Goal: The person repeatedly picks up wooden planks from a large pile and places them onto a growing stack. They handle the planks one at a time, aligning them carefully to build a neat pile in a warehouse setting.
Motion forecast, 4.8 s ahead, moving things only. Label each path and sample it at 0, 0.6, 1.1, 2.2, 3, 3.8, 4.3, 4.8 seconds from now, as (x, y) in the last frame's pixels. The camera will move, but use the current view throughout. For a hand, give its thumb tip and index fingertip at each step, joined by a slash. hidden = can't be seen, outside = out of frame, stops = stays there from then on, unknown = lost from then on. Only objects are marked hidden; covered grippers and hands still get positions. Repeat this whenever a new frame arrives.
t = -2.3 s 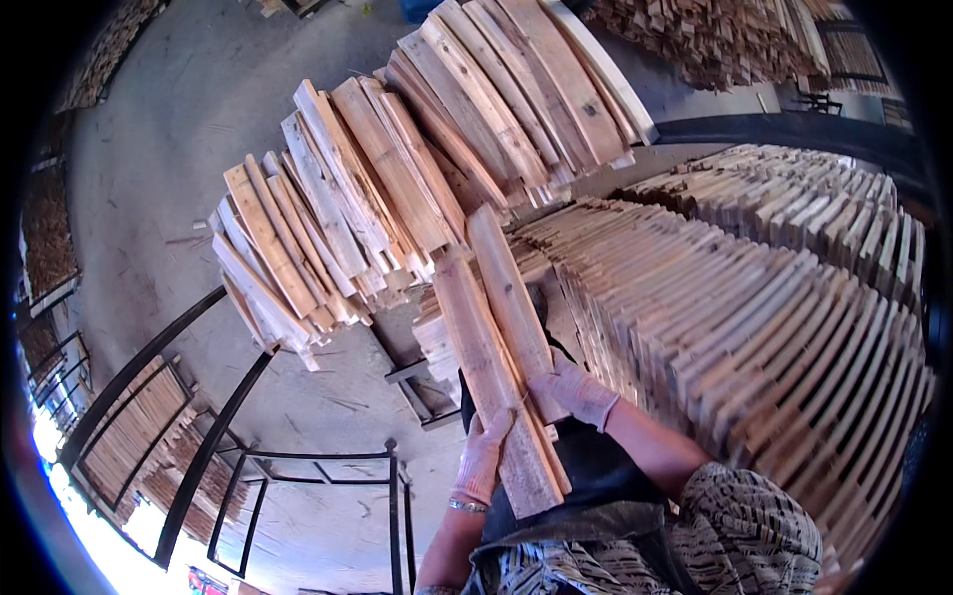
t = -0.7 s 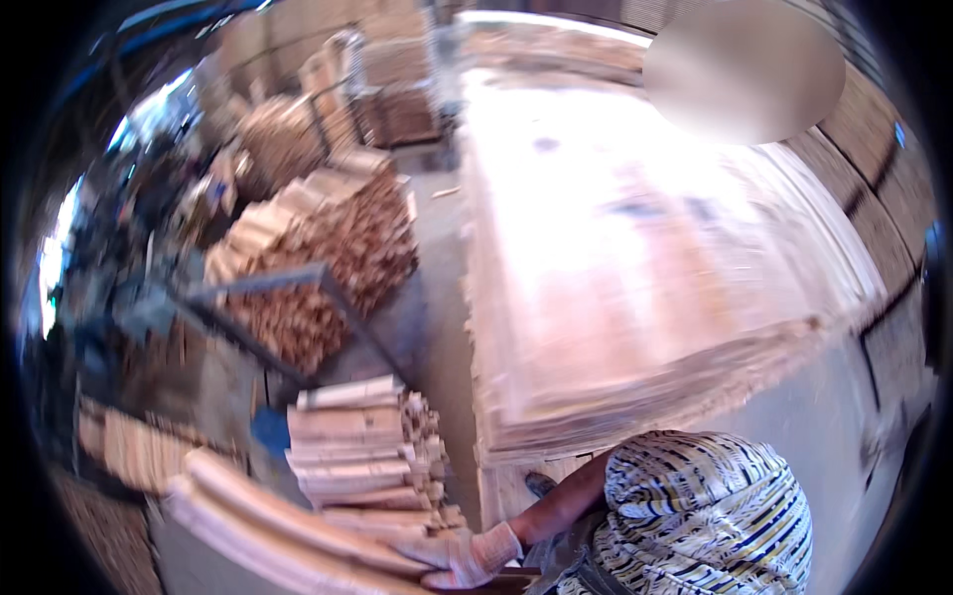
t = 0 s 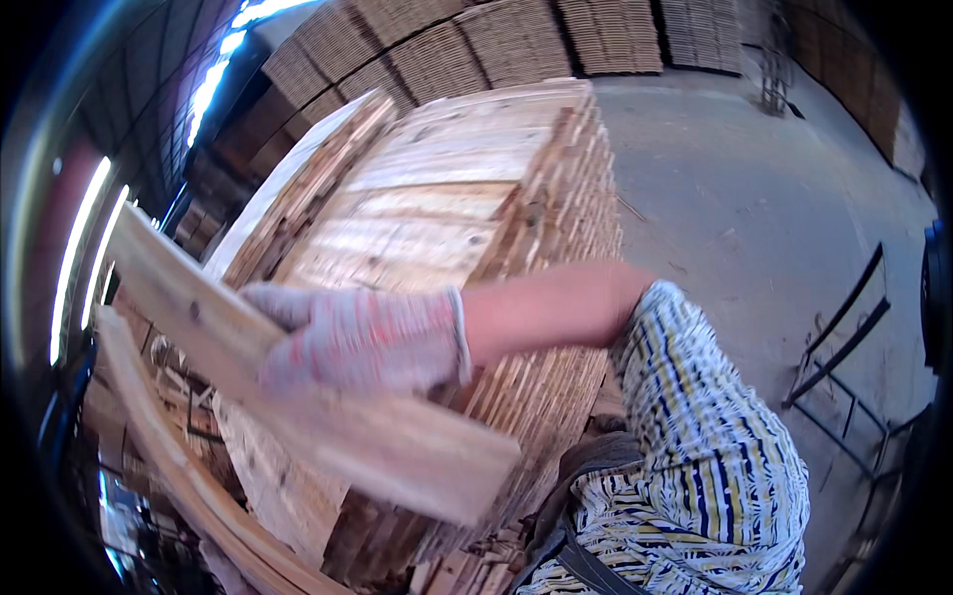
long pale wooden plank: (186, 483) (264, 356) (254, 366) (220, 387) (211, 260) (280, 323) (279, 326) (278, 318)
reddish wooden plank: (201, 473) (291, 335) (273, 340) (236, 348) (226, 235) (260, 319) (270, 303) (270, 291)
long yellowish wooden plank: hidden hidden hidden hidden hidden (459, 177) (429, 165) (411, 163)
flat pale wooden plank: (313, 379) (461, 189) (514, 68) (392, 139) (319, 163) (439, 157) (410, 150) (400, 145)
left hand: (199, 543)/(222, 515) (272, 381)/(262, 382) (293, 387)/(234, 374) (228, 303)/(195, 310) (165, 134)/(167, 143) (284, 312)/(275, 282) (281, 319)/(266, 288) (280, 314)/(265, 284)
right hand: (268, 390)/(232, 323) (418, 198)/(412, 183) (514, 80)/(509, 76) (325, 131)/(326, 138) (249, 107)/(236, 88) (479, 153)/(426, 137) (444, 144)/(400, 149) (438, 125)/(393, 136)

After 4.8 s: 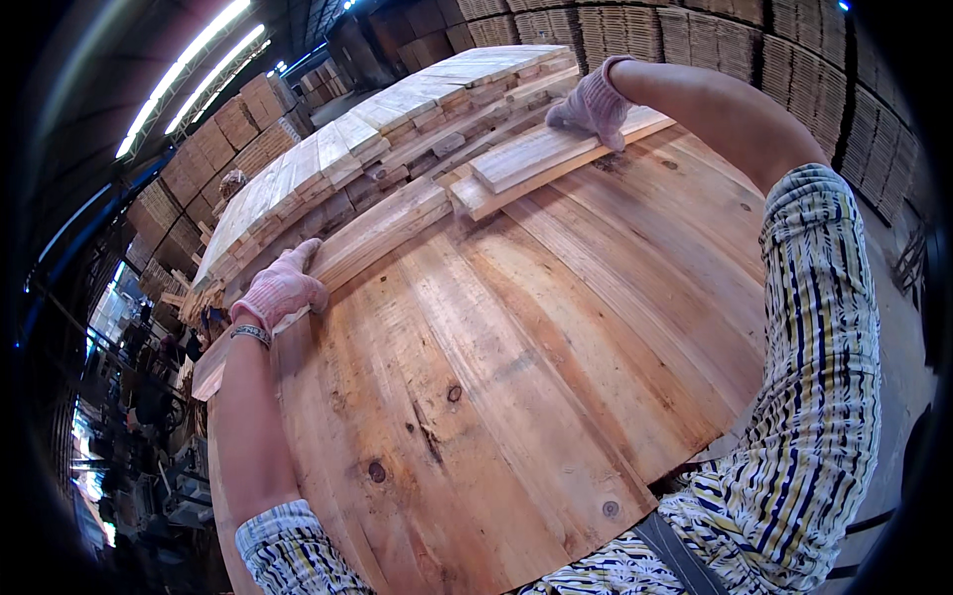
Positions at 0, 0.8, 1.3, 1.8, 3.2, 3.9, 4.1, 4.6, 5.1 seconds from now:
reddish wooden plank: (316, 263) (331, 258) (328, 274) (387, 330) (328, 392) (167, 591) (180, 585) (269, 530) (362, 514)
long yellowish wooden plank: (563, 164) (548, 146) (566, 134) stops
flat pale wooden plank: (563, 143) (572, 113) (701, 228) (848, 287) (801, 448) (487, 586) (463, 568) (748, 303) (679, 258)
left hand: (316, 304)/(314, 245) (307, 309)/(304, 250) (302, 298)/(299, 240) (373, 394)/(343, 332) (386, 385)/(359, 349) (173, 538)/(126, 447) (202, 568)/(144, 467) (338, 564)/(271, 460) (468, 527)/(427, 458)
right hand: (626, 147)/(557, 123) (657, 127)/(595, 105) (732, 259)/(688, 187) (887, 218)/(868, 226) (780, 499)/(850, 421) (532, 565)/outside (496, 556)/(438, 585) (811, 335)/(784, 279) (709, 264)/(664, 222)

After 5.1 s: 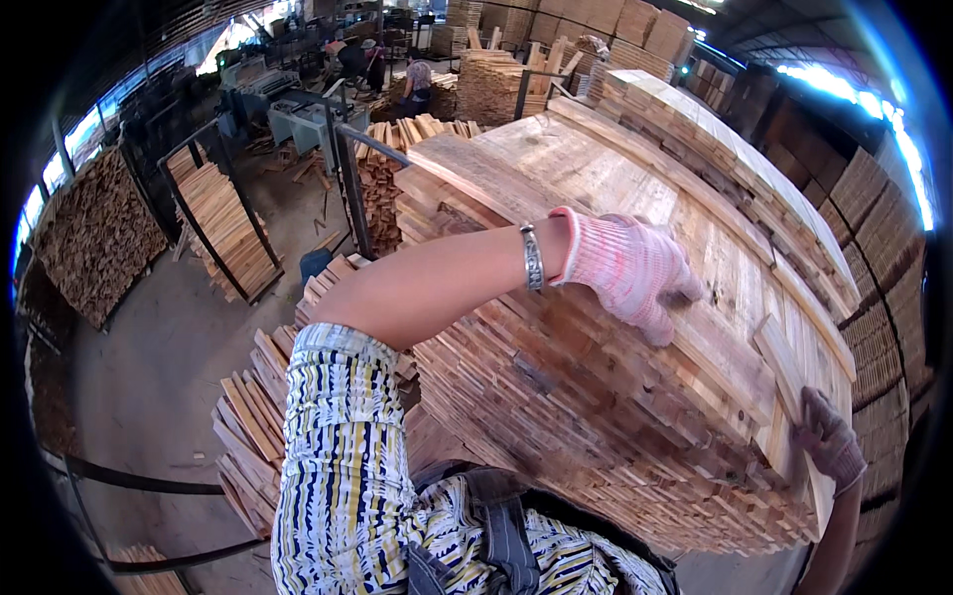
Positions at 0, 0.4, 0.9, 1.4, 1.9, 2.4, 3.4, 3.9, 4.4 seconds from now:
reddish wooden plank: (610, 260) (663, 297) (686, 317) (687, 305) (639, 290) hidden hidden hidden hidden
flat pale wooden plank: (797, 416) (812, 417) (796, 457) (813, 458) hidden hidden hidden hidden hidden
left hand: (659, 340)/(682, 295) (668, 324)/(685, 278) (650, 320)/(681, 277) (644, 293)/(674, 267) (680, 328)/(701, 272) (549, 482)/(563, 429) (326, 466)/(335, 464) (330, 441)/(336, 444) (345, 421)/(350, 424)
right hand: (802, 436)/(810, 396) (818, 431)/(818, 391) (797, 491)/(806, 437) (782, 451)/(798, 414) (823, 497)/(840, 457) (505, 459)/(503, 477) (373, 344)/(373, 369) (414, 310)/(421, 326) (430, 311)/(418, 322)

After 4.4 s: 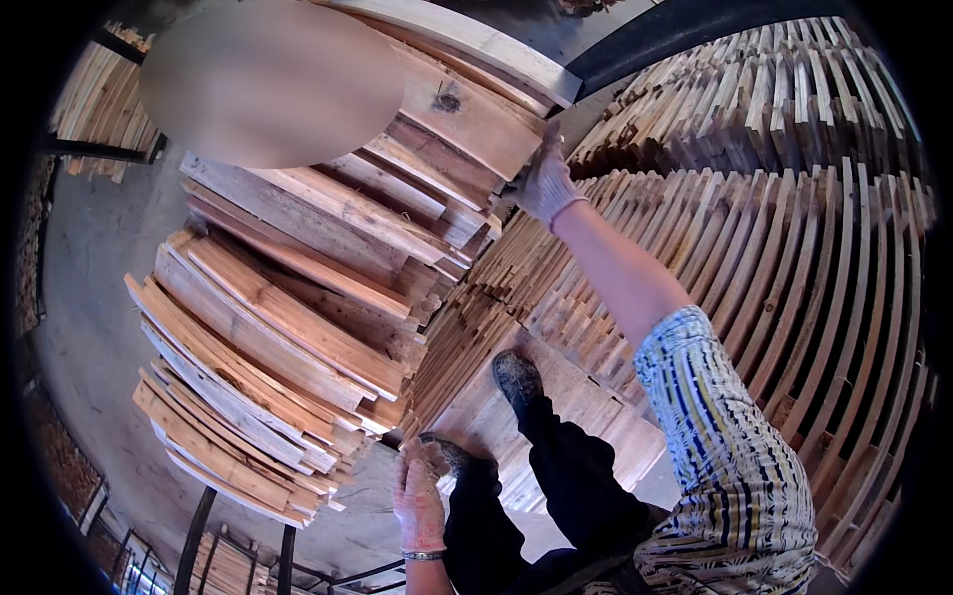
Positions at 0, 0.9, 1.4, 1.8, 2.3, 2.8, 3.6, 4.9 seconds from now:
bundle of wooden planks: (417, 134) (309, 123) (291, 149) (284, 146) (311, 190) (435, 335) hidden hidden
left hand: (414, 457)/(418, 441) (268, 191)/(219, 219) (258, 190)/(239, 213) (283, 163)/(222, 194) (311, 242)/(269, 245) (373, 369)/(375, 352) outside unknown
right hand: (562, 121)/(511, 135) (413, 258)/(379, 276) (368, 82)/(364, 117) (321, 132)/(316, 149) (400, 189)/(386, 193) (505, 421)/(481, 401) unknown

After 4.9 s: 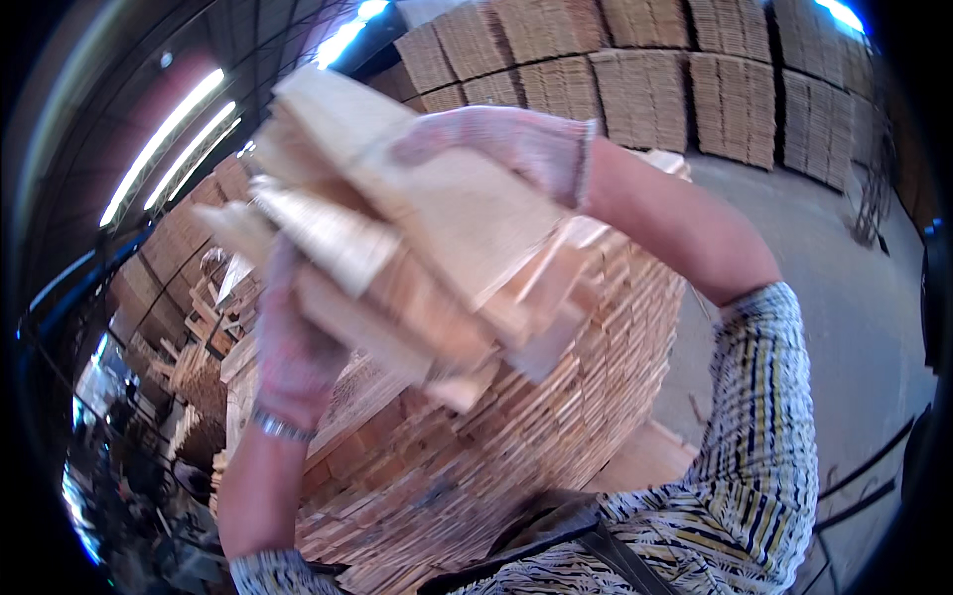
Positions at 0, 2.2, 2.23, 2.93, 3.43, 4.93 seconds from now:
bundle of wooden planks: (402, 238) (463, 193) stops
wooden plank with dark knot: hidden (247, 434) (247, 432) (230, 446) stops
knotty tan wooden plank: hidden (447, 248) (437, 248) (341, 362) (314, 379) (314, 379)
left hand: (280, 248)/(322, 230) (239, 402)/(236, 406) (239, 402)/(237, 406) (230, 416)/(215, 411) (218, 401)/(222, 411) (225, 381)/(209, 391)
right hand: (403, 160)/(384, 187) (405, 243)/(397, 217) (395, 243)/(391, 220) (288, 353)/(293, 314) (320, 295)/(322, 254) (374, 264)/(389, 242)

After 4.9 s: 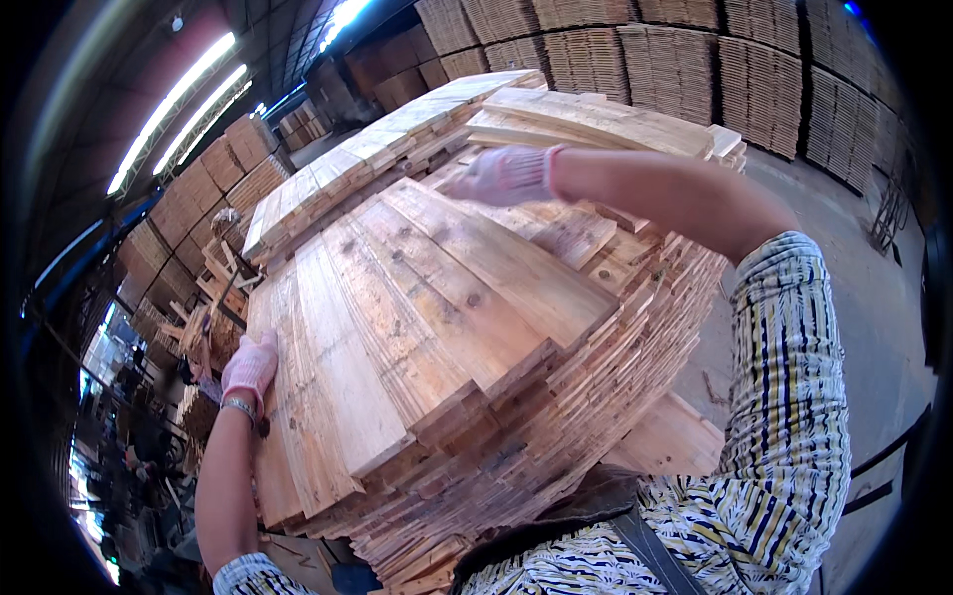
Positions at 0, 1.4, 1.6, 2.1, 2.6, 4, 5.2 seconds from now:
bundle of wooden planks: (596, 126) (598, 152) (606, 110) (625, 111) (647, 128) stops
grey-streaked wooden plank: hidden (552, 227) (552, 227) (552, 227) (552, 227) (555, 234) (564, 252)
wide brownish wooden plank: hidden hidden (628, 169) (628, 169) (621, 160) (593, 174) (604, 191)
left hand: (268, 327)/(245, 340) (266, 328)/(245, 339) (263, 331)/(243, 344) (263, 331)/(245, 341) (262, 333)/(246, 344) (254, 334)/(248, 344) (244, 343)/(247, 352)
right hand: (466, 199)/(475, 180) (515, 168)/(505, 136) (584, 129)/(562, 99) (626, 130)/(624, 100) (583, 171)/(568, 131) (629, 247)/(597, 199) (680, 259)/(644, 197)

